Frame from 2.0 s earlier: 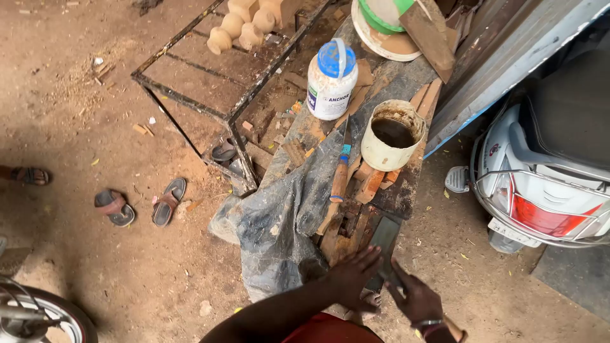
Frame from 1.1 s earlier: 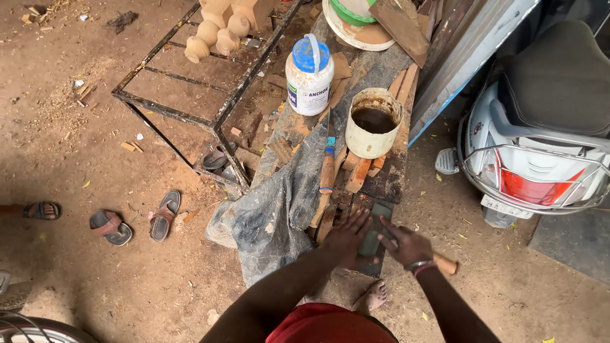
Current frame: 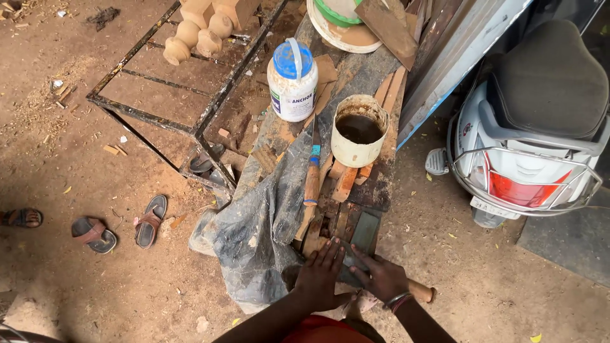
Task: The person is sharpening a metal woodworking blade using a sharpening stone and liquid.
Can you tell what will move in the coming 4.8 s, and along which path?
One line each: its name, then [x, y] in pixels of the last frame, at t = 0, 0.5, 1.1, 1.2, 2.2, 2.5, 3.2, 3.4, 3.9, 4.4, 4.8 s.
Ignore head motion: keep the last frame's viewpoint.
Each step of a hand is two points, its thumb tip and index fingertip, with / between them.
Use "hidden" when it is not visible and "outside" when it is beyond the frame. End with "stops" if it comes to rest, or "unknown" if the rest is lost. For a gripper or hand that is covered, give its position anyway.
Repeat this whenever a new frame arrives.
wide chisel with wooden handle: [381, 277] [382, 278] [393, 261] [395, 248] [411, 261] [407, 287] [407, 308] [399, 294] [342, 289] [352, 296] [384, 290]
left hand: [353, 297]/[340, 248] [352, 300]/[343, 249] [368, 280]/[356, 230] [366, 267]/[356, 220] [380, 281]/[374, 230] [375, 303]/[373, 249] [356, 277]/[349, 235] [372, 265]/[372, 230] [310, 236]/[317, 231] [324, 240]/[332, 235] [333, 240]/[349, 236]
right hand: [351, 270]/[352, 245] [353, 266]/[354, 242] [363, 253]/[364, 230] [366, 244]/[367, 222] [378, 252]/[380, 229] [377, 275]/[382, 253] [413, 286]/[399, 295] [416, 267]/[387, 285] [362, 258]/[336, 270] [358, 272]/[346, 285] [395, 270]/[375, 270]

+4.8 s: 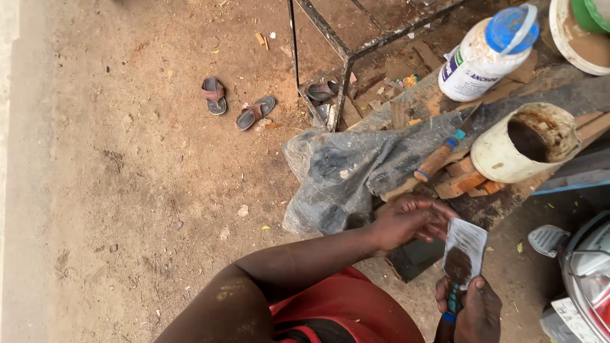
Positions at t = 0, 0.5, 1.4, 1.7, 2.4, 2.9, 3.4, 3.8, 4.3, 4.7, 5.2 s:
wide chisel with wooden handle: [455, 286] [491, 304] [492, 273] [482, 263] [457, 278] [461, 271] [486, 272] [489, 277] [470, 290] [449, 309] [466, 321]
left hand: [436, 216]/[452, 223] [477, 263]/[477, 239] [476, 242]/[480, 216] [470, 254]/[475, 219] [442, 254]/[445, 212] [435, 240]/[437, 223] [449, 244]/[466, 209] [452, 243]/[470, 209] [452, 262]/[458, 251] [462, 321]/[487, 297] [438, 303]/[477, 275]
right hand: [483, 278]/[452, 267] [480, 294]/[491, 272] [478, 271]/[492, 247] [477, 264]/[481, 241] [462, 271]/[454, 250] [455, 270]/[466, 243] [451, 261]/[500, 238] [450, 268]/[500, 245] [491, 278]/[469, 272] [455, 285]/[442, 277] [433, 299]/[454, 281]

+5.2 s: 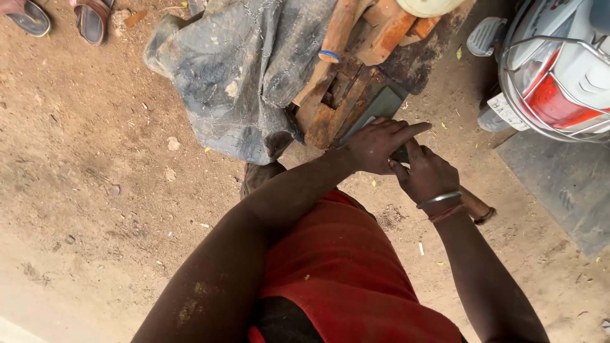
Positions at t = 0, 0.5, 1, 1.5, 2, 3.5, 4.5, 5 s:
wide chisel with wooden handle: [427, 173] [431, 176] [438, 148] [443, 138] [427, 139] [407, 151] stops
left hand: [397, 168]/[429, 124] [404, 159]/[408, 145] [410, 141]/[412, 124] [404, 136]/[420, 112] [373, 158]/[375, 110] [359, 187]/[371, 143] [352, 176]/[364, 134] [352, 178]/[366, 138]
right hand: [391, 167]/[408, 138] [400, 160]/[400, 149] [401, 153]/[406, 134] [403, 134]/[406, 125] [400, 143]/[396, 121] [388, 152]/[385, 130] [387, 144]/[384, 121] [387, 146]/[383, 121]

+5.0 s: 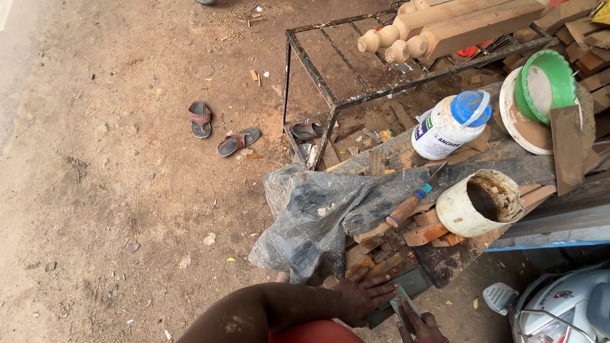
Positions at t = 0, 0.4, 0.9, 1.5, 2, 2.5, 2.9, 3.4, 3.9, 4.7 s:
wide chisel with wooden handle: [419, 329] [417, 325] [415, 327] [408, 328] [410, 327] [411, 321] [416, 320] [416, 321] [418, 323] [420, 308]
left hand: [367, 327]/[395, 295] [367, 329]/[397, 297] [366, 328]/[396, 297] [364, 326]/[396, 297] [362, 328]/[395, 296] [367, 327]/[397, 295] [371, 328]/[395, 290] [368, 334]/[392, 299] [364, 338]/[398, 299] [373, 326]/[400, 276]
right hand: [400, 322]/[403, 299] [400, 324]/[404, 301] [399, 325]/[405, 299] [394, 329]/[403, 301] [397, 325]/[416, 299] [393, 314]/[402, 288] [393, 308]/[401, 289] [394, 314]/[399, 296] [395, 314]/[400, 286] [397, 295]/[403, 279]

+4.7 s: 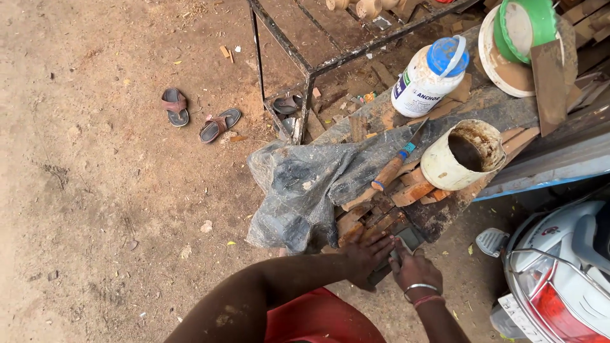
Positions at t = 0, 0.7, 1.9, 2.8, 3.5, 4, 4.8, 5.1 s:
wide chisel with wooden handle: [414, 272] [401, 303] [393, 287] [390, 294] [394, 295] [400, 298] [405, 286] [406, 285]
left hand: [371, 294]/[392, 244] [356, 305]/[383, 276] [370, 273]/[376, 248] [374, 273]/[376, 263] [379, 269]/[377, 264] [377, 261]/[370, 256] [380, 275]/[391, 252] [379, 278]/[392, 255]
right hand: [390, 262]/[395, 246] [381, 297]/[385, 270] [375, 277]/[383, 257] [390, 278]/[376, 275] [391, 273]/[387, 276] [377, 292]/[390, 255] [387, 277]/[404, 249] [388, 275]/[403, 248]

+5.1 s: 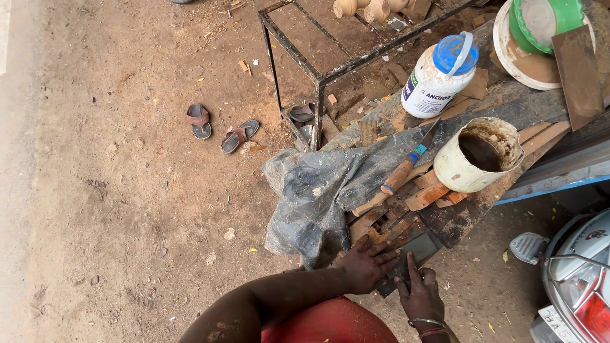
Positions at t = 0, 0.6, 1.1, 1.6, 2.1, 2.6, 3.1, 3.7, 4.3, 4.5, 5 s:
wide chisel with wooden handle: [414, 292] [418, 293] [429, 283] [432, 279] [431, 275] [434, 283] [434, 283] [428, 289] [405, 283] [421, 271] [414, 284]
left hand: [385, 284]/[398, 260] [386, 286]/[401, 263] [397, 277]/[410, 252] [407, 283]/[415, 243] [400, 281]/[412, 237] [398, 292]/[411, 243] [403, 292]/[413, 247] [393, 295]/[408, 249] [380, 283]/[391, 239] [394, 271]/[401, 230] [386, 285]/[391, 241]
right hand: [396, 281]/[410, 253] [399, 285]/[410, 260] [411, 276]/[420, 252] [413, 271]/[424, 248] [412, 265]/[421, 243] [412, 271]/[422, 250] [414, 274]/[424, 252] [409, 275]/[419, 255] [392, 269]/[401, 249] [406, 255]/[413, 235] [395, 268]/[404, 245]

